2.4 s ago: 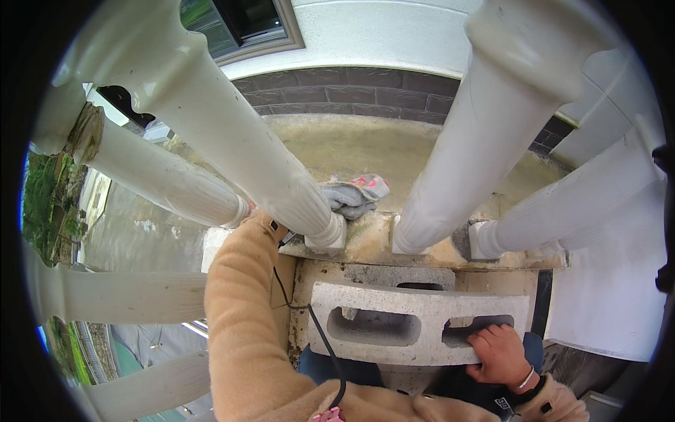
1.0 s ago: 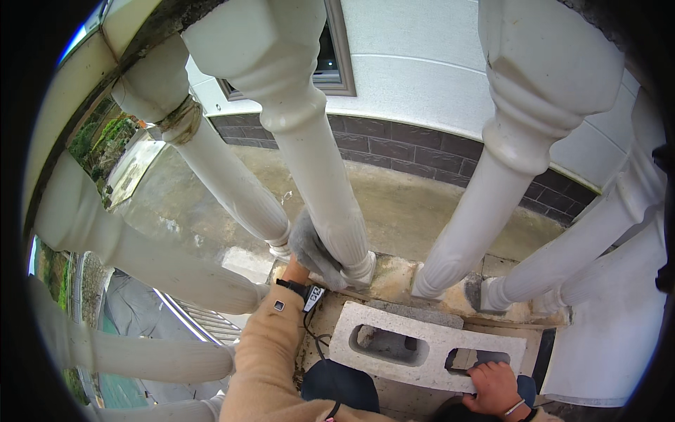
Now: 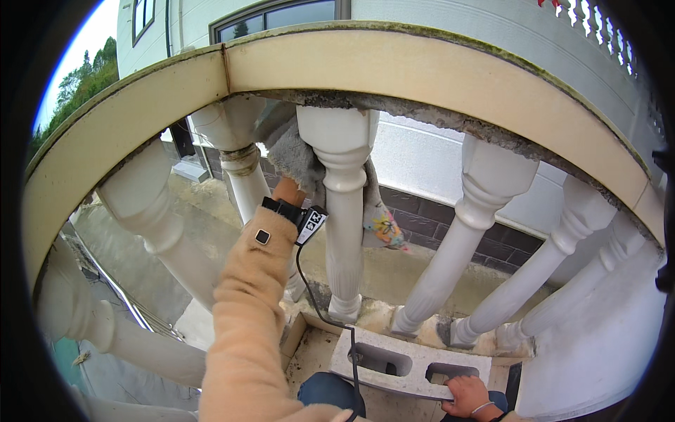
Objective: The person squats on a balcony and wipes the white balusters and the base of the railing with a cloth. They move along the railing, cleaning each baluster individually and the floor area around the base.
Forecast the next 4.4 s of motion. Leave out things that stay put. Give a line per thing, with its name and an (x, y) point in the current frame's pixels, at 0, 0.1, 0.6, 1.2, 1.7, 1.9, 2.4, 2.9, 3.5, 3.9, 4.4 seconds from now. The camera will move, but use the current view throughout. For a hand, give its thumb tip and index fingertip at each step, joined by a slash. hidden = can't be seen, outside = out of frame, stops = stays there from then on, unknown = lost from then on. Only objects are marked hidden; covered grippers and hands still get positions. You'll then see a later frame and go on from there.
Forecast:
gray cleaning cloth with a colorful print: (297, 156) (296, 157) (312, 159) (306, 140) (297, 181) (280, 235) (238, 350) (261, 343) (288, 394) (302, 380) (302, 380)
left hand: (317, 130)/(310, 117) (314, 122)/(308, 110) (325, 124)/(319, 111) (319, 107)/(313, 95) (303, 170)/(298, 154) (253, 228)/(251, 219) (199, 341)/(190, 326) (256, 330)/(247, 312) (277, 396)/(281, 388) (288, 366)/(291, 353) (288, 347)/(287, 344)

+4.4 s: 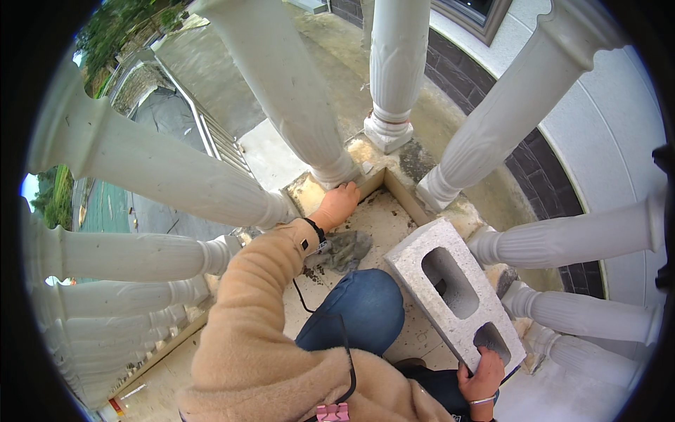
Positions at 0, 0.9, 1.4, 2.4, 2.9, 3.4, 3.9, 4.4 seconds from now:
gray cleaning cloth with a colorful print: (344, 250) (344, 250) (344, 250) (344, 250) (333, 246) (346, 214) outside (429, 62)
left hand: (350, 201)/(351, 197) (373, 182)/(372, 175) (379, 225)/(380, 213) (379, 233)/(382, 219) (336, 269)/(350, 251) (345, 231)/(348, 218) (398, 2)/outside (424, 79)/(433, 61)
right hand: (463, 366)/(479, 349) (462, 366)/(480, 349) (468, 367)/(485, 351) (478, 381)/(499, 364) (474, 374)/(491, 360) (465, 371)/(481, 355) (458, 363)/(476, 348) (454, 354)/(466, 349)

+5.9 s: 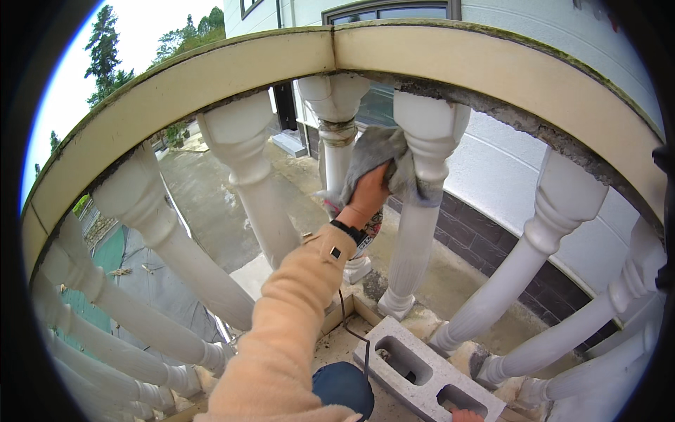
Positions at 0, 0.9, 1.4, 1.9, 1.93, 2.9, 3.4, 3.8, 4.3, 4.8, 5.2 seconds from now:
gray cleaning cloth with a colorful print: (380, 164) (357, 106) (347, 101) (346, 227) (349, 233) (339, 237) (357, 262) (360, 187) (356, 197) (350, 267) (368, 183)
left hand: (393, 175)/(393, 151) (391, 92)/(395, 79) (398, 95)/(401, 87) (355, 236)/(359, 226) (355, 238)/(359, 227) (357, 238)/(349, 219) (363, 256)/(367, 251) (364, 185)/(366, 187) (366, 208)/(373, 204) (353, 271)/(358, 264) (364, 168)/(360, 166)

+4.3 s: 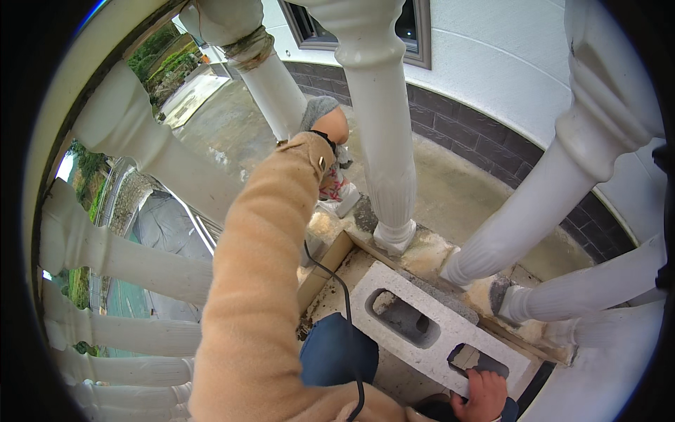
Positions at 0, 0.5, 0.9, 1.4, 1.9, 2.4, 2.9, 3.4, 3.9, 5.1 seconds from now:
gray cleaning cloth with a colorful print: (323, 118) (334, 199) (325, 99) (341, 191) (349, 185) (336, 224) (328, 204) (333, 217) (356, 228) (371, 229)
left hand: (338, 127)/(346, 121) (338, 203)/(342, 194) (313, 83)/(310, 82) (351, 207)/(353, 196) (361, 200)/(368, 188) (336, 236)/(336, 231) (307, 193)/(311, 191) (319, 206)/(310, 200) (364, 223)/(348, 212) (372, 229)/(362, 214)

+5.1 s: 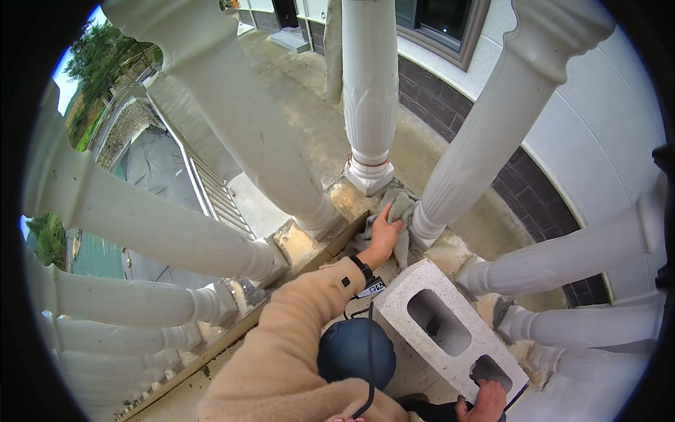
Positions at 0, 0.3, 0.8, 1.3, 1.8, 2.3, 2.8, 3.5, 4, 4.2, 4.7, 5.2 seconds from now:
gray cleaning cloth with a colorful print: (394, 216) (348, 157) (388, 208) (387, 215) (439, 194) (428, 207) (380, 231) (438, 225) (369, 216) (381, 225) (444, 227) (407, 236)
left hand: (397, 216)/(388, 198) (353, 153)/(332, 144) (380, 200)/(391, 188) (380, 228)/(387, 208) (432, 174)/(433, 177) (408, 197)/(405, 199) (413, 176)/(411, 184) (431, 209)/(424, 214) (389, 195)/(391, 198) (383, 208)/(388, 206) (479, 198)/(496, 195) (420, 222)/(426, 220)
right hand: (462, 397)/(479, 378) (462, 401)/(478, 383) (461, 397)/(478, 379) (453, 399)/(471, 380) (447, 407)/(463, 389) (446, 408)/(463, 389) (446, 408)/(463, 389) (448, 408)/(466, 389) (448, 402)/(463, 387) (452, 399)/(467, 385) (448, 398)/(464, 381) (460, 394)/(465, 383)

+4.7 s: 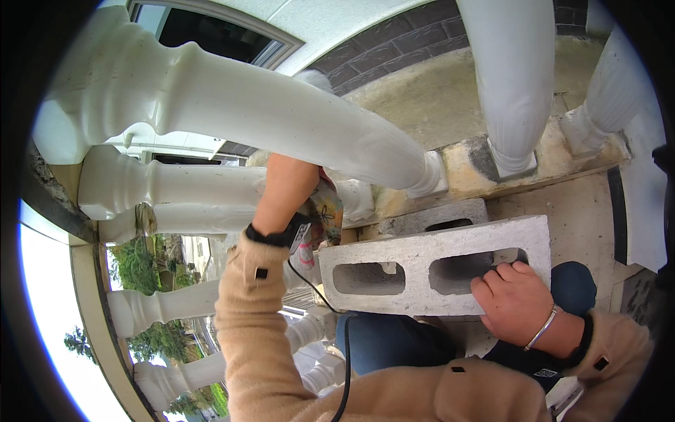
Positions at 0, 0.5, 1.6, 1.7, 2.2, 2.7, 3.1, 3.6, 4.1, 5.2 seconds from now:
gray cleaning cloth with a colorful print: (320, 211) (366, 211) (354, 202) (359, 199) (375, 202) (402, 113) (419, 139) (374, 210) (606, 171) (559, 154)
left hand: (313, 163)/(317, 143) (358, 194)/(363, 185) (344, 167)/(346, 156) (344, 161)/(343, 150) (369, 184)/(368, 177) (396, 127)/(400, 129) (393, 179)/(391, 173) (350, 210)/(337, 211) (529, 226)/(542, 180) (383, 310)/(399, 305)
right hand: (488, 311)/(481, 286) (485, 304)/(480, 289) (483, 304)/(479, 288) (483, 305)/(478, 288) (482, 305)/(478, 291) (481, 310)/(478, 298) (476, 310)/(477, 297) (472, 313)/(473, 261) (622, 170)/(627, 127) (542, 145)/(537, 136)

